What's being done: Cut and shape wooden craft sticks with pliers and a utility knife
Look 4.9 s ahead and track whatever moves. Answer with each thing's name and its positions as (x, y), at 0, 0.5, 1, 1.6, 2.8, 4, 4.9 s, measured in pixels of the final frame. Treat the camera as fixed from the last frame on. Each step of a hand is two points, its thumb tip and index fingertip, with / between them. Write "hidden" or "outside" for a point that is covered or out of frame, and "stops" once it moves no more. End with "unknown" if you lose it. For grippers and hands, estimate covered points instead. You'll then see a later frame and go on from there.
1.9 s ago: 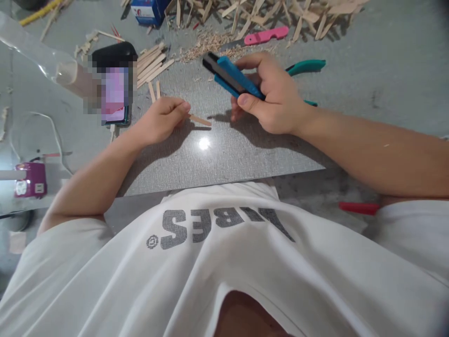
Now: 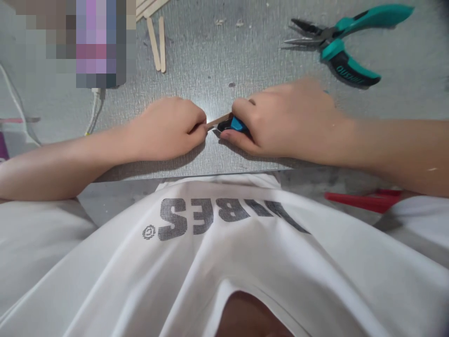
blue and black utility knife: (238, 124) (234, 122) (234, 121) (233, 122) (233, 117) (230, 116) (233, 112)
wooden craft stick: (213, 124) (213, 122) (215, 119) (217, 122) (217, 115) (216, 116) (217, 110)
right hand: (220, 133)/(232, 125) (217, 133)/(226, 126) (217, 131)/(236, 108) (215, 130)/(231, 109) (218, 124)/(228, 111) (217, 125)/(231, 101) (217, 120)/(237, 96)

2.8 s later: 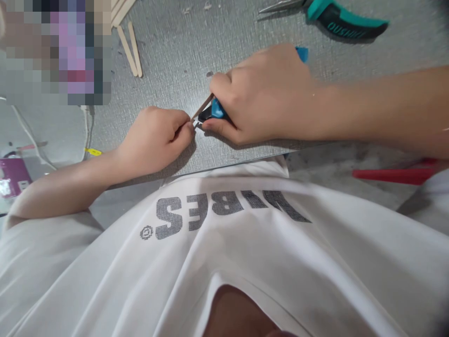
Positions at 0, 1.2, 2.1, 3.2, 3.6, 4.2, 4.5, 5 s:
blue and black utility knife: (218, 110) (215, 109) (218, 104) (219, 101) (223, 98) (221, 97) (222, 99) (217, 103)
left hand: (189, 127)/(173, 143) (188, 125)/(177, 143) (190, 122)/(183, 141) (187, 123)/(185, 141) (193, 115)/(190, 138) (190, 119)/(192, 139) (189, 121)/(190, 141) (187, 127)/(181, 145)
right hand: (202, 120)/(215, 103) (202, 121)/(215, 92) (202, 116)/(220, 86) (205, 110)/(220, 87) (205, 109)/(220, 83) (209, 111)/(219, 81) (207, 112)/(217, 86) (208, 113)/(219, 94)

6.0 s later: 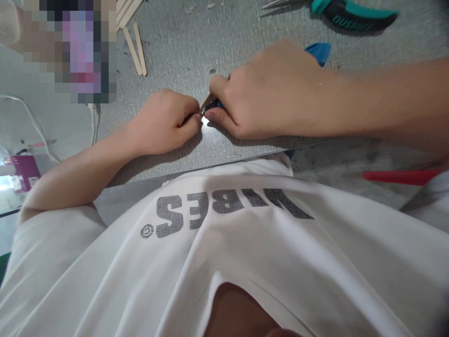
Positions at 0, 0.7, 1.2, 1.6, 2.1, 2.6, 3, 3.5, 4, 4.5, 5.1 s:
blue and black utility knife: (218, 104) (223, 99) (225, 99) (220, 104) (219, 104) (219, 104) (217, 105) (213, 100) (216, 97) (230, 82) (234, 87)
wooden craft stick: (205, 104) (202, 101) (201, 98) (202, 101) (202, 102) (202, 102) (203, 102) (200, 100) (201, 97) (205, 80) (213, 103)
left hand: (195, 121)/(181, 127) (192, 114)/(185, 133) (197, 106)/(193, 126) (198, 109)/(191, 128) (197, 111)/(188, 130) (197, 112)/(186, 130) (194, 115)/(184, 127) (198, 114)/(185, 128) (193, 109)/(186, 129) (198, 113)/(200, 112) (196, 120)/(201, 124)
right hand: (205, 114)/(219, 95) (204, 109)/(218, 95) (204, 111)/(220, 93) (203, 113)/(217, 95) (204, 114)/(214, 99) (202, 113)/(211, 103) (203, 114)/(211, 98) (200, 108)/(213, 95) (201, 107)/(213, 97) (197, 101)/(211, 74) (204, 108)/(215, 89)

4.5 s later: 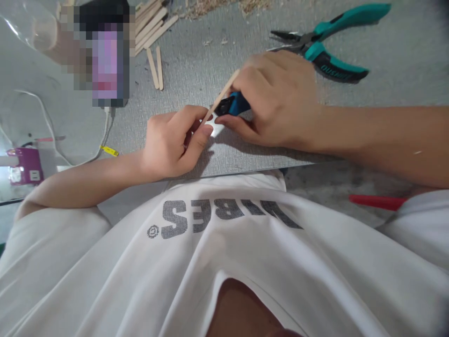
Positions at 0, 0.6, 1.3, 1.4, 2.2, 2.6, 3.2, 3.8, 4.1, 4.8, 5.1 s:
blue and black utility knife: (238, 103) (241, 108) (231, 110) (230, 109) (245, 90) (252, 109) (240, 123) stops
wooden craft stick: (218, 100) (224, 120) (222, 120) (222, 119) (214, 125) (218, 127) (219, 131) stops
left hand: (210, 127)/(209, 125) (209, 132)/(210, 136) (219, 124)/(209, 145) (219, 124)/(208, 144) (204, 124)/(216, 125) (208, 130)/(218, 127) (212, 135)/(219, 133) (209, 135)/(216, 136) (211, 134)/(216, 138) (209, 134)/(211, 139) (208, 133)/(210, 140)
right hand: (209, 116)/(220, 94) (214, 122)/(223, 107) (216, 121)/(228, 111) (216, 120)/(230, 112) (222, 103)/(225, 77) (236, 124)/(261, 116) (232, 133)/(251, 123) (235, 132)/(248, 127) stops

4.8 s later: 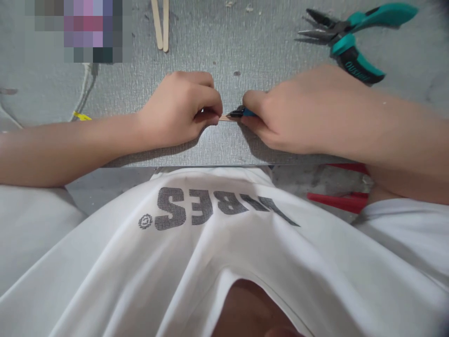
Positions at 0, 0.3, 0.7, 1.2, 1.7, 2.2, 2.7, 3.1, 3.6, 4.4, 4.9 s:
blue and black utility knife: (246, 112) (246, 114) (245, 114) (241, 115) (238, 114) (242, 83) (234, 83) (229, 85) (231, 87) (227, 92) (218, 92)
wooden craft stick: (223, 118) (223, 118) (222, 119) (222, 120) (222, 121) (211, 77) (215, 81) (214, 84) (215, 76) (211, 87) (205, 87)
left hand: (215, 118)/(214, 126) (214, 117)/(214, 126) (212, 116)/(214, 125) (210, 117)/(212, 125) (210, 119)/(213, 125) (205, 51)/(192, 81) (204, 88)/(197, 99) (200, 89)/(195, 93) (184, 91)/(187, 106) (185, 98)/(187, 119) (188, 105)/(186, 112)
right hand: (241, 123)/(254, 120) (242, 123)/(253, 120) (241, 124)/(252, 120) (255, 125)/(252, 122) (256, 122)/(261, 127) (234, 90)/(237, 83) (221, 90)/(238, 87) (218, 89)/(236, 91) (214, 96)/(232, 82) (212, 103)/(216, 79) (210, 101)/(211, 87)

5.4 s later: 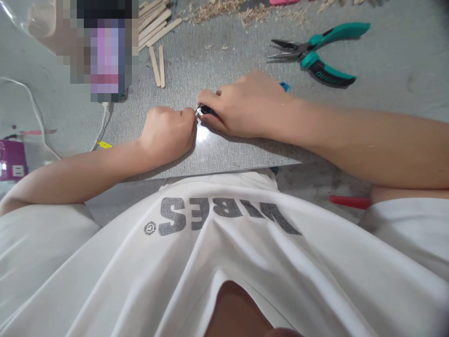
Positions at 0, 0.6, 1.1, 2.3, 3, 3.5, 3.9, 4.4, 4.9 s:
blue and black utility knife: (208, 110) (208, 110) (208, 110) (228, 101) (223, 106) (219, 109) (218, 108) (219, 109) (209, 111)
wooden craft stick: (197, 109) (197, 109) (197, 109) (202, 96) (201, 107) stops
left hand: (186, 123)/(183, 131) (186, 121)/(186, 130) (187, 121)/(185, 130) (189, 104)/(188, 115) (194, 112)/(191, 121) (194, 112)/(192, 122) (194, 114)/(190, 124) (194, 114)/(189, 124) (197, 119)/(190, 128)
right hand: (202, 117)/(204, 104) (202, 117)/(202, 104) (202, 116)/(202, 103) (206, 111)/(212, 86) (207, 114)/(204, 95) (206, 116)/(210, 102) (206, 115)/(207, 104) stops

